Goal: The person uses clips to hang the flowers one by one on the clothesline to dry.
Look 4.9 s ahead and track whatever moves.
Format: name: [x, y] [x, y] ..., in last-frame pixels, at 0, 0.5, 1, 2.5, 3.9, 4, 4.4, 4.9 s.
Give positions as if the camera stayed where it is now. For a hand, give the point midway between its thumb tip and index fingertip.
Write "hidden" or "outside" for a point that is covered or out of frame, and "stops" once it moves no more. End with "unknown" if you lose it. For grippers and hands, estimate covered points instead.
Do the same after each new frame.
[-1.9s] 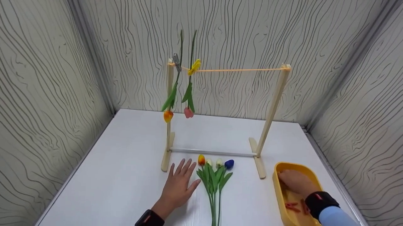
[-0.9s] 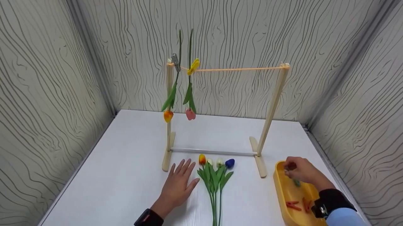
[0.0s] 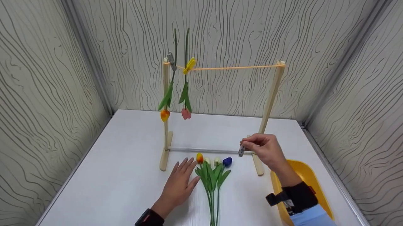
gray clothespin: [242, 149] [213, 154] [213, 147] [226, 145] [227, 147] [228, 147] [231, 146] [234, 109]
orange tulip: [205, 179] [205, 179] [205, 179] [205, 179] [201, 164] [200, 160] [202, 141] [205, 110]
left hand: [204, 173] [219, 161] [219, 157] [219, 180] [213, 177] [212, 168] [209, 140] [213, 106]
right hand: [248, 147] [218, 155] [218, 145] [231, 144] [232, 147] [233, 146] [236, 145] [242, 108]

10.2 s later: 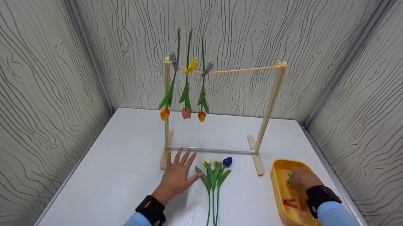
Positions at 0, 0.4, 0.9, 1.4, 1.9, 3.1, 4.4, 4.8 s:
light blue clothespin: [290, 175] [287, 175] [283, 175] [262, 162] [234, 145] [218, 144] [232, 148] [235, 149]
right hand: [295, 186] [294, 181] [287, 183] unknown

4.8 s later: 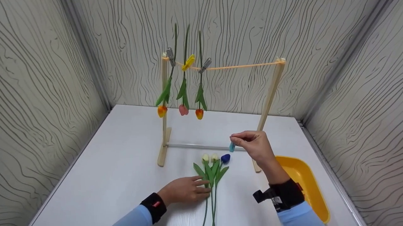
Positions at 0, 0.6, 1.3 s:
white tulip: [207, 183] [203, 185] [203, 162]
left hand: [208, 199] [207, 205] [209, 166]

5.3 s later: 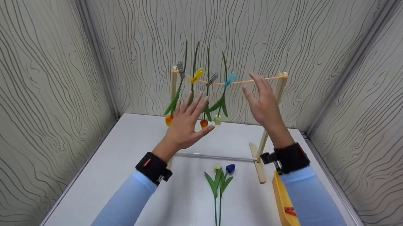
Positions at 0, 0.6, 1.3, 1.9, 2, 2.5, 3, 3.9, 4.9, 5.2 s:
red clothespin: [290, 211] [290, 211] [289, 209] [288, 209] [288, 209] [291, 198] [262, 166] [219, 177] [220, 161] [220, 162]
left hand: [214, 118] [188, 147] [189, 172] [193, 183] [193, 184] [194, 185] [200, 177] [223, 183] [225, 175] [226, 174]
right hand: [252, 87] [272, 153] unknown

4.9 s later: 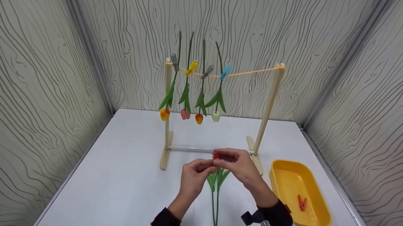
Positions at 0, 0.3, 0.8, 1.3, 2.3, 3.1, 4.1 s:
red clothespin: [216, 156] [216, 156] [222, 160] [232, 160] [233, 162] [235, 159] [243, 133]
white tulip: [213, 186] [213, 186] [213, 186] [213, 186] [206, 186] [204, 176] [224, 122]
left hand: [222, 169] [223, 168] [222, 165] [215, 199] [214, 205] [210, 188] [230, 128]
right hand: [218, 161] [218, 161] [226, 157] [237, 158] [238, 160] [241, 156] [252, 130]

